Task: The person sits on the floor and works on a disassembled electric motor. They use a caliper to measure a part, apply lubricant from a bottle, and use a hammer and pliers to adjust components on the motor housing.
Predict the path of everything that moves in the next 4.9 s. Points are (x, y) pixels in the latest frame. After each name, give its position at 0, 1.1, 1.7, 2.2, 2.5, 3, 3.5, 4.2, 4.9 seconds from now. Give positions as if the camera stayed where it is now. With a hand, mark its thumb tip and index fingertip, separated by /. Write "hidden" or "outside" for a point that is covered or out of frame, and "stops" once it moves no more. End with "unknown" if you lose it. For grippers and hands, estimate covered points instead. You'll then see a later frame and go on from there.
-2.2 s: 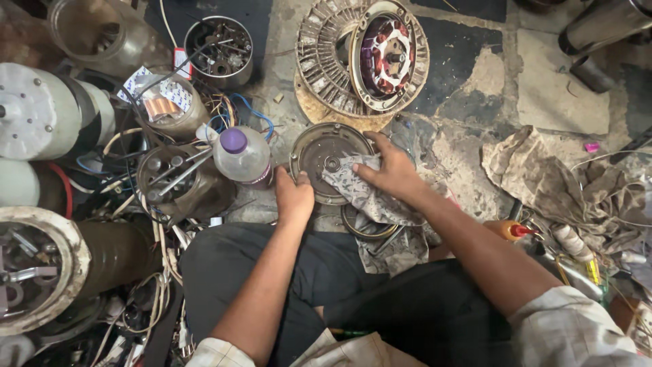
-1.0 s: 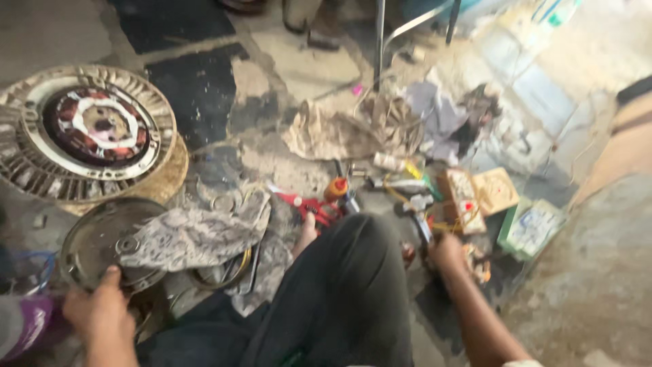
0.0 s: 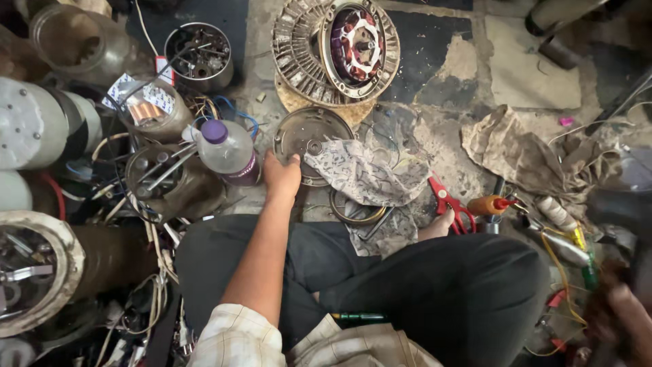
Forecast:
steel hammer: (621, 234) (341, 154) (341, 154) (337, 151) (338, 154) (330, 151) (331, 145) (338, 145) (338, 143)
right hand: (606, 296)/(594, 288) (341, 175)/(355, 174) (342, 173)/(357, 174) (339, 171)/(354, 172) (341, 173)/(356, 174) (335, 171)/(347, 173) (338, 163)/(350, 166) (341, 165)/(357, 168) (343, 162)/(356, 169)

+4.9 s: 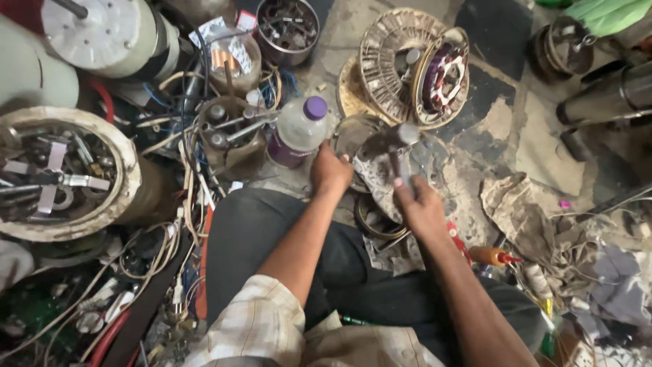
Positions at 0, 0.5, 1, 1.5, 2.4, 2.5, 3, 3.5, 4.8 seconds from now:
round metal motor end cover: (365, 152) (367, 151) (365, 153) (363, 153) (364, 153) (362, 154) (363, 154) (365, 154) (391, 170)
stained grey rag: (380, 179) (380, 179) (380, 179) (380, 179) (380, 179) (380, 179) (380, 179) (380, 179) (411, 201)
steel hammer: (399, 163) (406, 164) (403, 165) (396, 166) (385, 174) (385, 172) (399, 168) (400, 167) (385, 335)
left hand: (346, 157)/(327, 139) (347, 158)/(329, 142) (346, 158)/(327, 141) (344, 158)/(325, 142) (342, 157)/(325, 142) (344, 157)/(327, 142) (343, 158)/(326, 143) (344, 157)/(325, 141) (363, 175)/(355, 165)
right hand: (396, 182)/(401, 192) (400, 182)/(411, 186) (397, 184)/(405, 190) (391, 183)/(404, 183) (382, 189)/(396, 188) (382, 186)/(393, 186) (395, 183)/(403, 190) (393, 187)/(403, 192) (414, 260)/(442, 221)

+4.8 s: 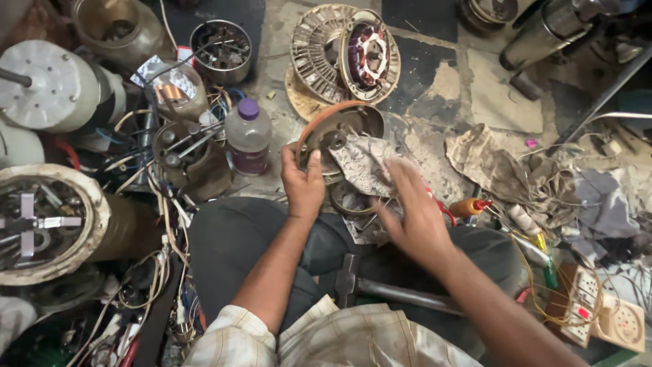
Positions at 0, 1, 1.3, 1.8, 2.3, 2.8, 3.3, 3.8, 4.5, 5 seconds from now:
round metal motor end cover: (340, 141) (339, 148) (348, 157) (332, 172) (324, 175) (324, 173) (313, 172) (334, 152) (339, 150) (340, 146)
stained grey rag: (367, 163) (357, 167) (379, 173) (382, 189) (443, 174) (451, 189) (377, 173) (398, 150) (388, 142) (385, 135)
red-handled scissors: (442, 208) (442, 208) (442, 208) (442, 208) (442, 208) (442, 208) (444, 211) (445, 214) (466, 177) (393, 288)
left hand: (317, 152)/(307, 146) (314, 152)/(308, 139) (323, 155)/(318, 141) (336, 172)/(317, 155) (325, 161)/(311, 147) (318, 160)/(310, 145) (316, 164)/(314, 146) (307, 145)/(313, 145) (319, 161)/(315, 142) (323, 166)/(318, 140)
right hand: (377, 212)/(389, 168) (365, 170)/(380, 171) (403, 164)/(414, 145) (373, 157)/(370, 149) (351, 182)/(347, 156) (358, 185)/(359, 172) (440, 172)/(445, 157) (436, 190)/(445, 186) (473, 149)/(476, 151) (421, 296)/(382, 286)

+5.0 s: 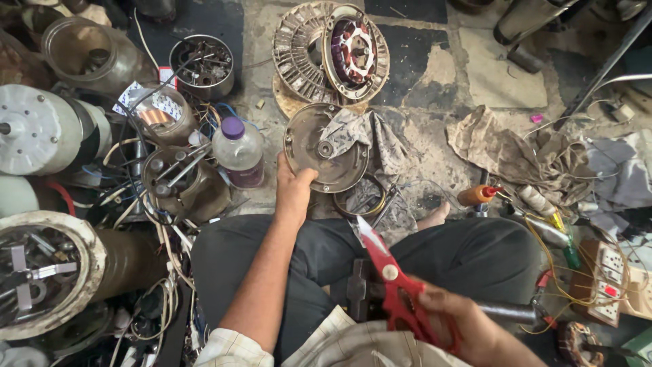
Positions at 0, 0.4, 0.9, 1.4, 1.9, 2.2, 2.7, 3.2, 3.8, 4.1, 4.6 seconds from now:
stained grey rag: (365, 135) (365, 137) (367, 140) (371, 147) (368, 149) (369, 149) (367, 147) (361, 147) (361, 149) stops
red-handled scissors: (397, 285) (369, 223) (351, 201) (356, 200) (364, 201) (365, 199) (368, 198) (390, 195) (356, 208) (352, 209) (374, 200)
right hand: (424, 290)/(386, 285) (392, 235)/(361, 241) (357, 198)/(337, 214) (345, 218)/(366, 187) (355, 221)/(375, 188) (359, 221)/(377, 186) (361, 220)/(376, 188) (389, 220)/(388, 191) (349, 221)/(351, 214) (344, 227)/(348, 217) (371, 225)/(382, 190)

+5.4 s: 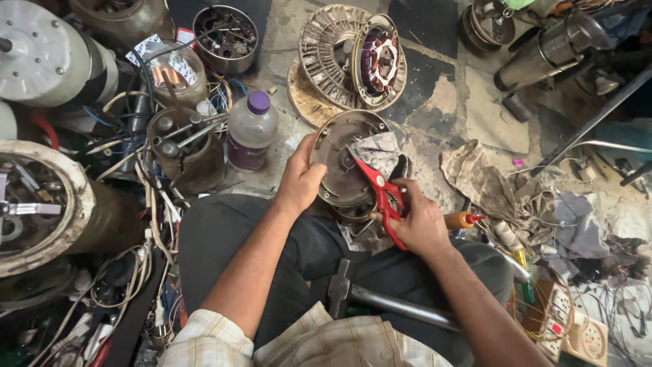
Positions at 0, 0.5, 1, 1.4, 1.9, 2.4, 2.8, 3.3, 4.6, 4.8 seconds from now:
round metal motor end cover: (350, 159) (352, 164) (351, 162) (351, 164) (351, 170) (353, 175) (349, 175) (336, 142) (343, 172) (334, 183)
stained grey rag: (381, 155) (382, 158) (383, 157) (385, 159) (387, 163) (387, 169) (392, 165) (403, 157) stops
red-handled scissors: (383, 195) (387, 192) (385, 198) (388, 196) (389, 194) (393, 196) (393, 191) (436, 196) (397, 178) (397, 178)
left hand: (320, 166)/(328, 135) (322, 169)/(332, 136) (323, 168)/(331, 136) (322, 169)/(332, 137) (321, 170)/(336, 143) (323, 170)/(338, 150) (320, 169)/(333, 149) (320, 163)/(314, 134) (319, 172)/(319, 155) (309, 171)/(300, 168)
right hand: (374, 217)/(397, 183) (379, 216)/(399, 179) (377, 221)/(398, 185) (383, 219)/(398, 184) (387, 217)/(402, 179) (399, 219)/(405, 181) (405, 208)/(410, 177) (418, 201)/(421, 193) (361, 172)/(363, 165) (348, 181)/(355, 174)

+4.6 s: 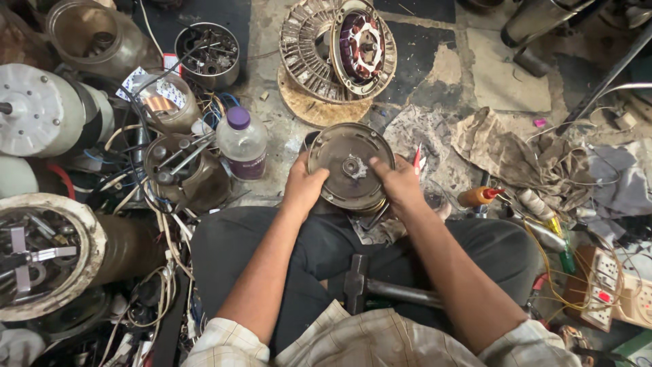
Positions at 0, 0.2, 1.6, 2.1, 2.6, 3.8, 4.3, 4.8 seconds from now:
round metal motor end cover: (350, 166) (345, 178) (318, 144) (318, 141) (318, 142) stops
steel hammer: (392, 292) (392, 292) (392, 292) (381, 245) (324, 121) (320, 129) (316, 136) (320, 130)
left hand: (326, 171)/(324, 153) (317, 171)/(308, 169) (304, 154)/(294, 150) (306, 152)/(290, 150) (308, 153)/(282, 147) (305, 151)/(280, 145) (303, 150)/(282, 143) (301, 150)/(276, 143)
right hand: (368, 163)/(370, 155) (358, 174)/(365, 165) (364, 232)/(369, 222) (397, 269)/(392, 244) (338, 146)/(351, 129) (338, 149)/(344, 128) (332, 153)/(338, 131) (337, 147)/(343, 127)

